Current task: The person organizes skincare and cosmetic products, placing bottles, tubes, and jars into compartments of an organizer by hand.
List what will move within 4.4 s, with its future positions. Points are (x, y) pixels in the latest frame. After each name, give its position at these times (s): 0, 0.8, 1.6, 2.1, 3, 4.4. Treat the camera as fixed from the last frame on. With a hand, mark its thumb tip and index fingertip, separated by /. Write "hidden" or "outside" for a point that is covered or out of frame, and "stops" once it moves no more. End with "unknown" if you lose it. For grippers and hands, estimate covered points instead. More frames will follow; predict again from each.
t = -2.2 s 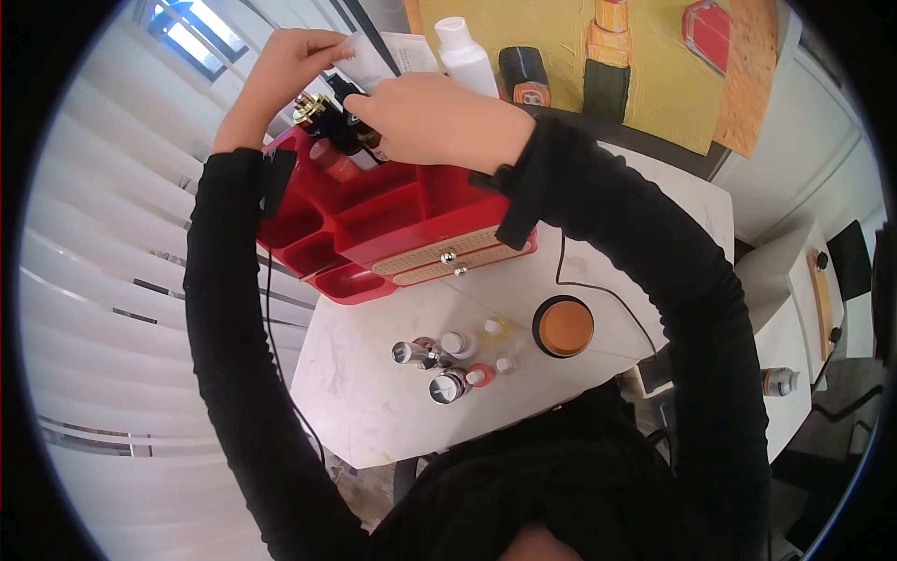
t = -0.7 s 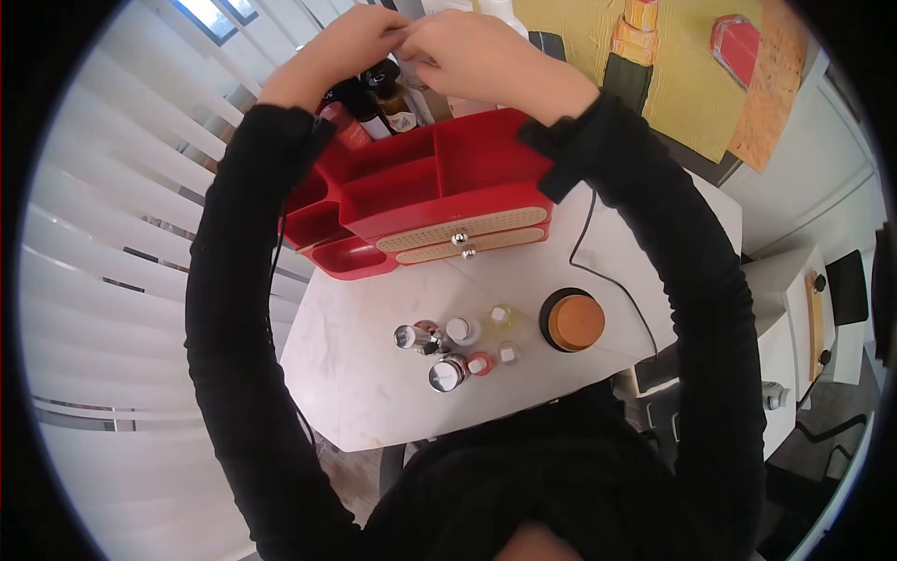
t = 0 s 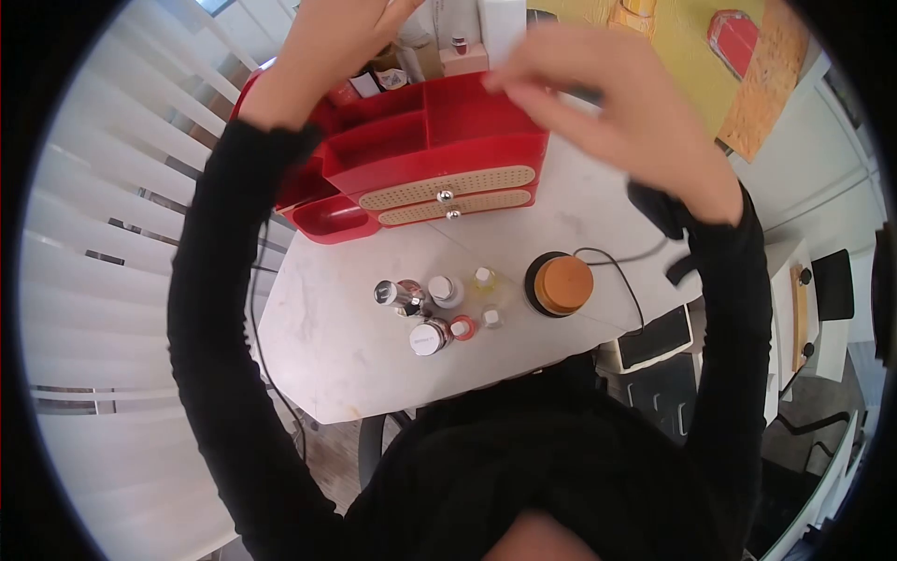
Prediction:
shiny silver bottle: (401, 296) hidden (385, 287) (314, 104) (347, 110) (307, 87)
white pump bottle: (446, 290) hidden (409, 267) (349, 70) (392, 93) (390, 85)
yellow nail polish bottle: (485, 279) (485, 279) (485, 279) (485, 279) (485, 279) (475, 295)
left hand: outside (425, 295)/(435, 279) (395, 261)/(360, 257) (306, 41)/(281, 54) (401, 43)/(369, 49) (456, 344)/(458, 325)
right hand: (521, 92)/(507, 79) (514, 285)/(503, 282) (549, 280)/(519, 269) (561, 270)/(529, 248) (570, 266)/(546, 247) (498, 322)/(499, 309)

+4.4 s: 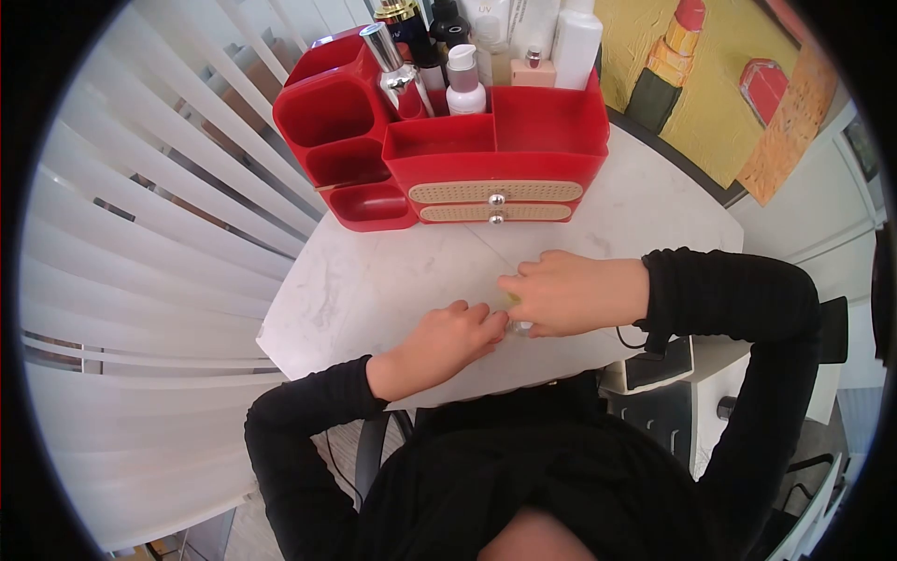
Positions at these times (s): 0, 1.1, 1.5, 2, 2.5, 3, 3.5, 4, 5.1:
blue jar with silver lid: hidden (392, 259) (426, 107) (437, 124) (433, 128) (429, 131) (426, 134) (417, 122) (401, 125)
pink nail polish bottle: hidden (438, 254) (462, 113) (469, 135) stops
yellow nail polish bottle: (510, 300) (530, 224) (542, 99) (523, 98) (505, 96) stops
clear nail polish bottle: (520, 327) (533, 255) (543, 120) (513, 129) stops
stacked amber and black jars: (595, 301) (595, 301) (595, 301) (595, 301) (595, 301) (595, 301) (595, 301) (596, 292) (623, 81)
left hand: (485, 346)/(491, 327) (431, 275)/(425, 241) (460, 124)/(461, 92) (464, 154)/(459, 121) (445, 140)/(464, 113) (449, 132)/(459, 114) (442, 133)/(445, 112) (417, 132)/(417, 89) (633, 197)/(656, 102)
right hand: (533, 328)/(536, 315) (568, 246)/(553, 232) (572, 99)/(567, 89) (520, 115)/(513, 103) (522, 97)/(501, 74) (625, 165)/(597, 118) (646, 294)/(639, 247) (584, 329)/(597, 252) (580, 147)/(638, 57)

